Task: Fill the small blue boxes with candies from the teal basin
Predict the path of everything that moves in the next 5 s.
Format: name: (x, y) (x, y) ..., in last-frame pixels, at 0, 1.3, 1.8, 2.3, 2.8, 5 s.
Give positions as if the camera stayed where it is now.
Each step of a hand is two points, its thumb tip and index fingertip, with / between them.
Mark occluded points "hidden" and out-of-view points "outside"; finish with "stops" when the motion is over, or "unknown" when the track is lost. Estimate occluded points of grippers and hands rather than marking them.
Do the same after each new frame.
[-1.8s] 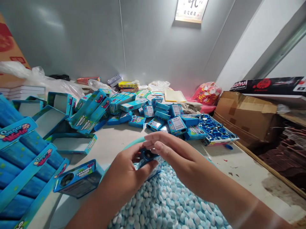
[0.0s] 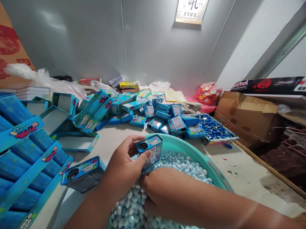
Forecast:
small blue candy box: (150, 153) (158, 168) (158, 168) (158, 166) (158, 168) (160, 162)
handful of blue and white candies: hidden (159, 154) (155, 159) (155, 161) (153, 161) hidden
left hand: (151, 149)/(144, 140) (165, 172)/(167, 158) (165, 171)/(167, 156) (165, 170)/(167, 154) (158, 166)/(167, 150) (142, 168)/(147, 165)

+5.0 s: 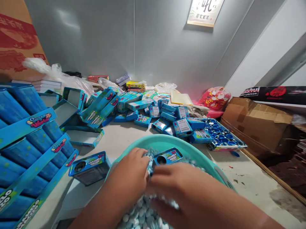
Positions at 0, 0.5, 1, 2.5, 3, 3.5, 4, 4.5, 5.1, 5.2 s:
small blue candy box: (168, 159) (168, 159) (168, 159) (167, 156) (168, 161) (147, 116) (124, 141) (126, 137) stops
left hand: (146, 167)/(152, 165) (147, 170)/(149, 172) (148, 171)/(150, 173) unknown
right hand: (153, 199)/(155, 198) (158, 227)/(162, 225) (161, 155)/(164, 163) (167, 151)/(166, 155) (164, 170)/(157, 152) (144, 118)/(152, 106) (120, 140)/(121, 130) (148, 146)/(149, 152) (148, 160)/(150, 159) (149, 159)/(150, 158)

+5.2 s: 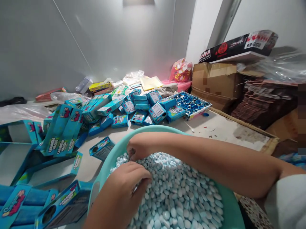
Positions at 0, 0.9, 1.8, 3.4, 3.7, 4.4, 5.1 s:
small blue candy box: (65, 207) (65, 207) (78, 190) (63, 217) (58, 209) (59, 208) (73, 205)
left hand: (146, 176)/(152, 183) (57, 207)/outside (78, 205)/(96, 185) outside/(17, 213) (65, 210)/(51, 201) (68, 216)/(74, 201) (82, 214)/(91, 207)
right hand: (132, 162)/(134, 159) (134, 164)/(133, 161) (134, 166)/(132, 160) (136, 167)/(140, 167) (138, 162)/(141, 164) (139, 168)/(138, 166) (139, 166)/(140, 165)

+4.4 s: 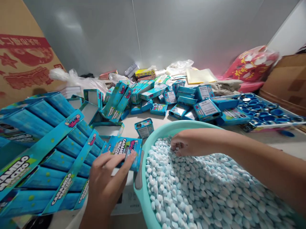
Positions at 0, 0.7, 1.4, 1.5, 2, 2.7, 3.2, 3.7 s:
small blue candy box: (122, 153) (129, 156) (128, 148) (127, 150) (122, 158) (115, 154) stops
left hand: (122, 161)/(136, 153) (130, 165)/(143, 163) (131, 161)/(142, 155) (132, 161)/(142, 154) (123, 160)/(120, 149) (100, 152)/(94, 136) (93, 147)/(93, 137) (87, 149)/(93, 139)
right hand: (178, 155)/(174, 153) (178, 153)/(177, 153) (179, 153)/(176, 152) (178, 153)/(175, 152) (178, 154)/(174, 151) (179, 151)/(179, 155) (176, 142)/(172, 144) (174, 143)/(171, 145)

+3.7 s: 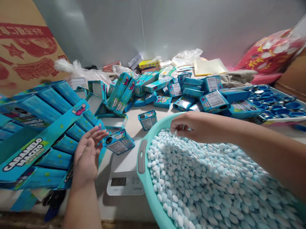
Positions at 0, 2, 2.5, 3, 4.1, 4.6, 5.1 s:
small blue candy box: (119, 141) (119, 141) (117, 144) outside (13, 128) (17, 126) (17, 126)
left hand: (93, 136)/(98, 128) (79, 139)/(95, 133) (113, 148)/(113, 143) unknown
right hand: (177, 133)/(174, 135) (178, 142)/(167, 143) (178, 143)/(166, 143) unknown

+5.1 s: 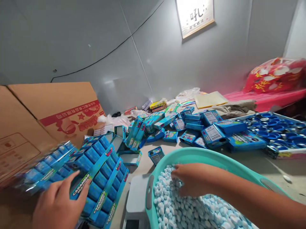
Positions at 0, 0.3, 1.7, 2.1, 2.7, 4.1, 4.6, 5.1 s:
left hand: (86, 181)/(80, 175) (148, 155)/(145, 144) (126, 157)/(135, 161) (119, 157)/(131, 160) (118, 156)/(130, 160) (117, 158)/(129, 161) (121, 157)/(132, 161) (126, 157)/(133, 162)
right hand: (182, 196)/(174, 183) (183, 198)/(173, 180) (181, 182)/(181, 187) (179, 181)/(178, 185) (183, 186)/(180, 187) unknown

